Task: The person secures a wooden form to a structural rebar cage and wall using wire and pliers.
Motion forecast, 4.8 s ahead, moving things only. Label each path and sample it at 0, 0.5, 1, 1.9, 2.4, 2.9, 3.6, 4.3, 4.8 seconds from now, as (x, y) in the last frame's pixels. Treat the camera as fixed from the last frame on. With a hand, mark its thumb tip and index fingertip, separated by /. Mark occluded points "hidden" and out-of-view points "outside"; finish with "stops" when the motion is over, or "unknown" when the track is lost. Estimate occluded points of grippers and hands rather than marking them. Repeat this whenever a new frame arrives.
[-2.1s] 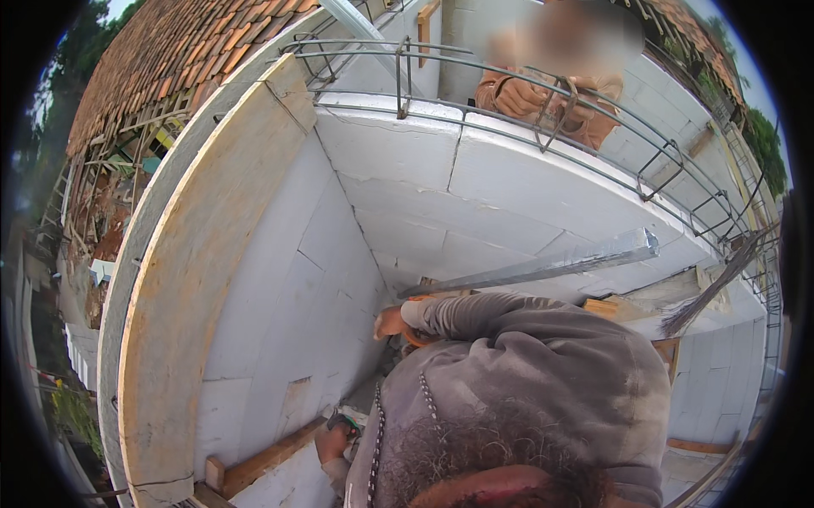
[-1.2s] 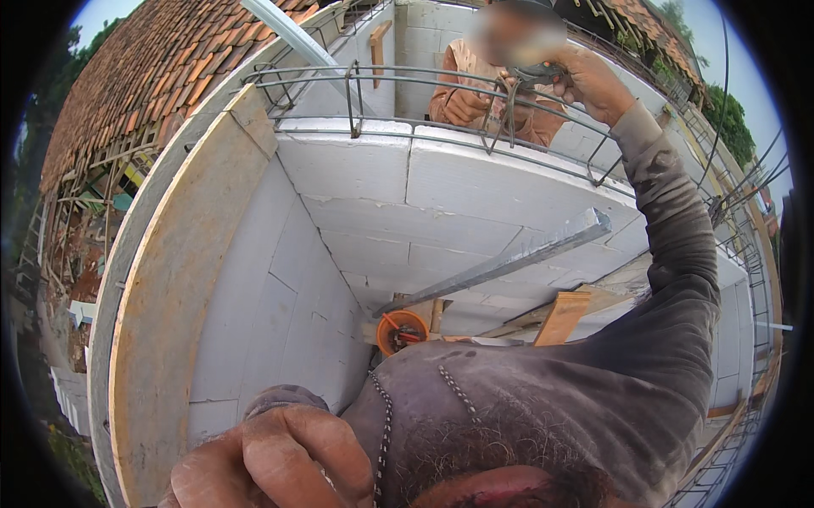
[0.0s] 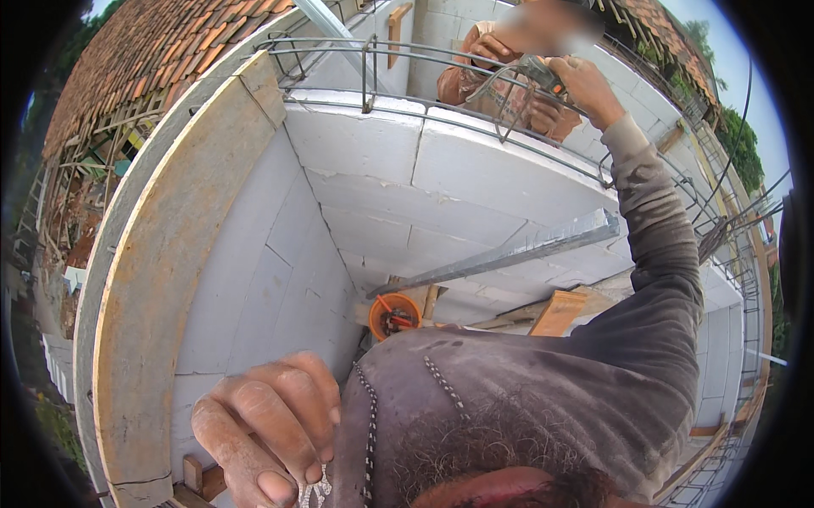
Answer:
green and black tape measure: (543, 76) (568, 79) hidden hidden hidden hidden hidden hidden hidden
long-handled steel pincer pliers: hidden hidden (391, 320) (391, 320) (395, 318) (423, 316) (214, 358) (127, 406) (124, 433)
thin tie wire: (137, 481) (137, 481) (137, 481) (137, 481) (137, 481) (137, 481) (137, 481) (137, 481) (118, 473)
left hand: outside/(283, 502) (277, 454)/(276, 401) (270, 487)/(275, 448) (362, 419)/(342, 414) (363, 414)/(346, 413) (363, 407)/(349, 408) (248, 306)/(259, 311) outside (129, 483)/(143, 474)
right hand: (558, 75)/(551, 66) (559, 52)/(564, 68) unknown

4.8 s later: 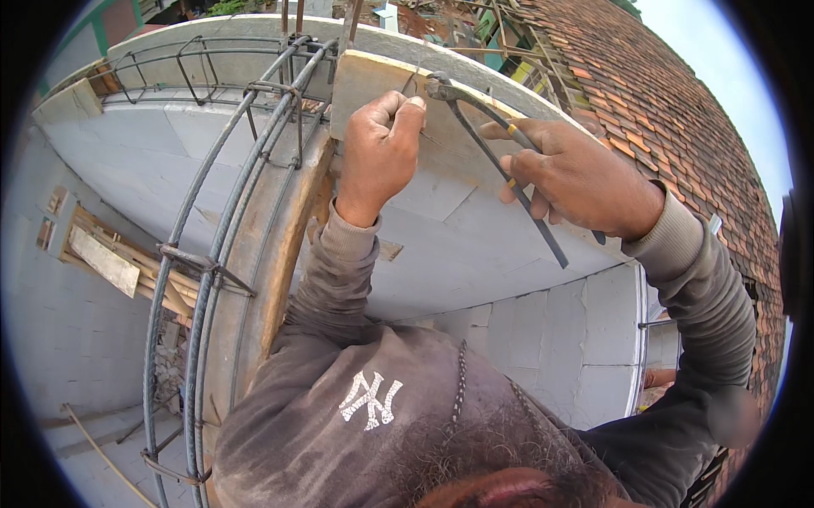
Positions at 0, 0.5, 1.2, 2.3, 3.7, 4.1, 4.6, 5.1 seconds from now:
long-handled steel pincer pliers: (502, 146) (490, 138) (464, 168) (456, 164) (457, 163) (437, 159) (479, 139) (454, 165)
thin tie wire: (411, 86) (417, 83) (437, 93) (427, 78) (422, 81) (419, 84) stops
left hand: (417, 103)/(419, 127) (425, 104)/(422, 128) (433, 21)/(436, 25) (416, 54)/(391, 43) (393, 117)/(426, 39) stops
right hand: (525, 197)/(510, 179) (499, 167)/(496, 156) (421, 192)/(435, 202) (428, 188)/(426, 192) (461, 198)/(455, 216) (449, 171)/(421, 195) (499, 181)/(517, 163) (443, 181)/(448, 203)

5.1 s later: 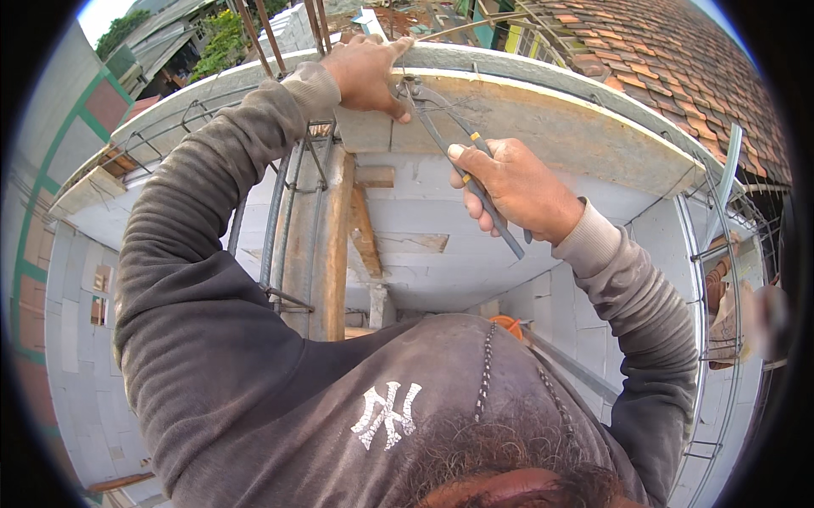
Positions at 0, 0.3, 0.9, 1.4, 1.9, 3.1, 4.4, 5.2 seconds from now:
long-handled steel pincer pliers: (464, 147) (473, 150) (498, 105) (453, 167) (453, 167) (436, 162) (476, 136) (461, 158)
right hand: (459, 165)/(470, 184) (463, 171)/(475, 170) (510, 122)/(529, 110) (440, 178)/(439, 202) (448, 172)/(453, 191) (453, 165)/(440, 142) (482, 160)/(511, 165) (486, 174)/(468, 195)

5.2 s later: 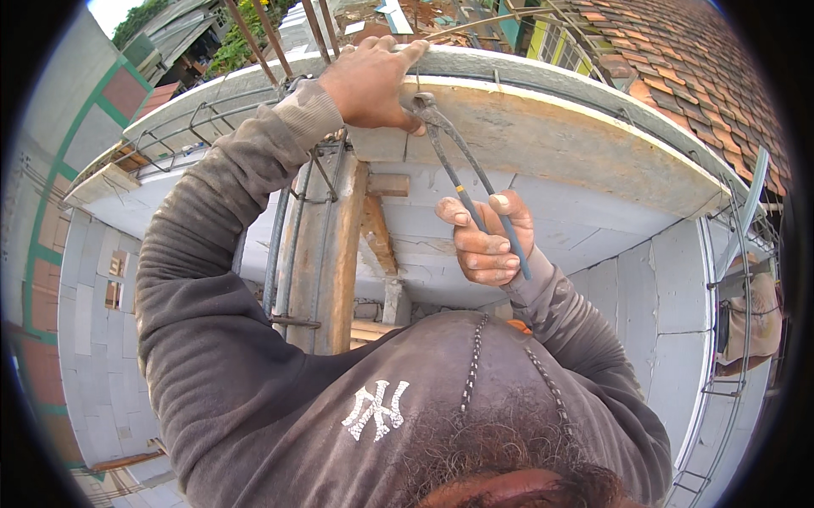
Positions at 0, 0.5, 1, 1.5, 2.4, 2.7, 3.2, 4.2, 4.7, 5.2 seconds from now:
long-handled steel pincer pliers: (468, 178) (451, 190) (465, 158) (525, 209) (603, 288) (676, 288) hidden (737, 226) (734, 239) (749, 207)
thin tie wire: (418, 99) (411, 111) (409, 96) (407, 116) stops
left hand: (410, 120)/(419, 41) (406, 120)/(413, 40) (405, 126)/(411, 42) (399, 134)/(412, 44) (600, 147)/(612, 66) (677, 193)/(691, 124) (693, 179)/(698, 154) (677, 169)/(679, 148) (677, 180)/(680, 146) (680, 175)/(682, 151)
right hand: (495, 194)/(474, 218) (462, 210)/(444, 230) (466, 185)/(478, 178) (515, 226)/(523, 225) (604, 298)/(598, 284) (674, 301)/(682, 276) unknown

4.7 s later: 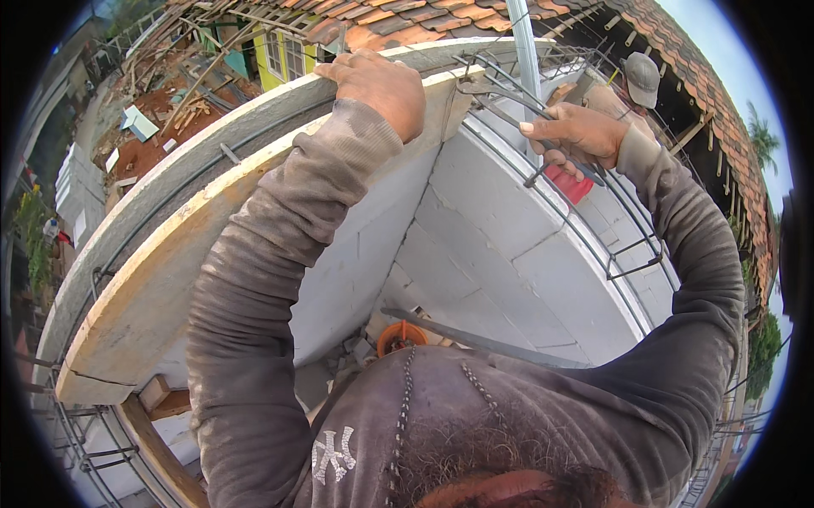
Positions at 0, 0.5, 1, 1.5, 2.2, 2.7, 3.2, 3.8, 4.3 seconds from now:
long-handled steel pincer pliers: (528, 118) (527, 63) (539, 100) (533, 111) (481, 151) (521, 113) (505, 147) (494, 187) (458, 155)
left hand: (400, 118)/(380, 75) (399, 109)/(387, 79) (399, 101)/(388, 72) (407, 98)/(394, 75) (393, 98)/(382, 78) (395, 98)/(385, 77) (395, 97)/(387, 77) (473, 86)/(432, 77) (437, 85)/(424, 68)
right hand: (524, 132)/(549, 152) (564, 62)/(557, 46) (558, 142)/(565, 128) (556, 130)/(569, 142) (486, 162)/(479, 182) (533, 142)/(553, 142) (515, 155)/(514, 180) (492, 206)/(480, 197) (433, 153)/(428, 147)

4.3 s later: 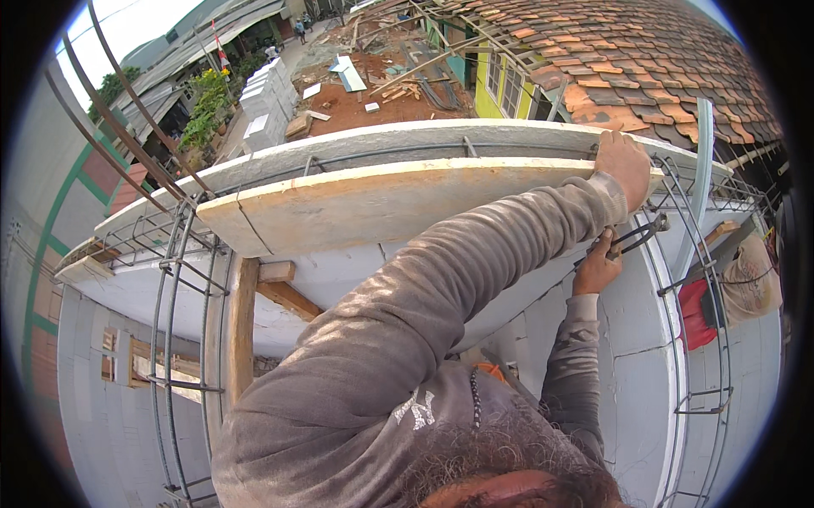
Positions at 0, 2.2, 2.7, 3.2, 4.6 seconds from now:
long-handled steel pincer pliers: (623, 244) hidden hidden hidden (272, 183)
left hand: (630, 174)/(625, 155) (272, 263)/(222, 256) (281, 262)/(229, 253) (293, 260)/(239, 251) unknown

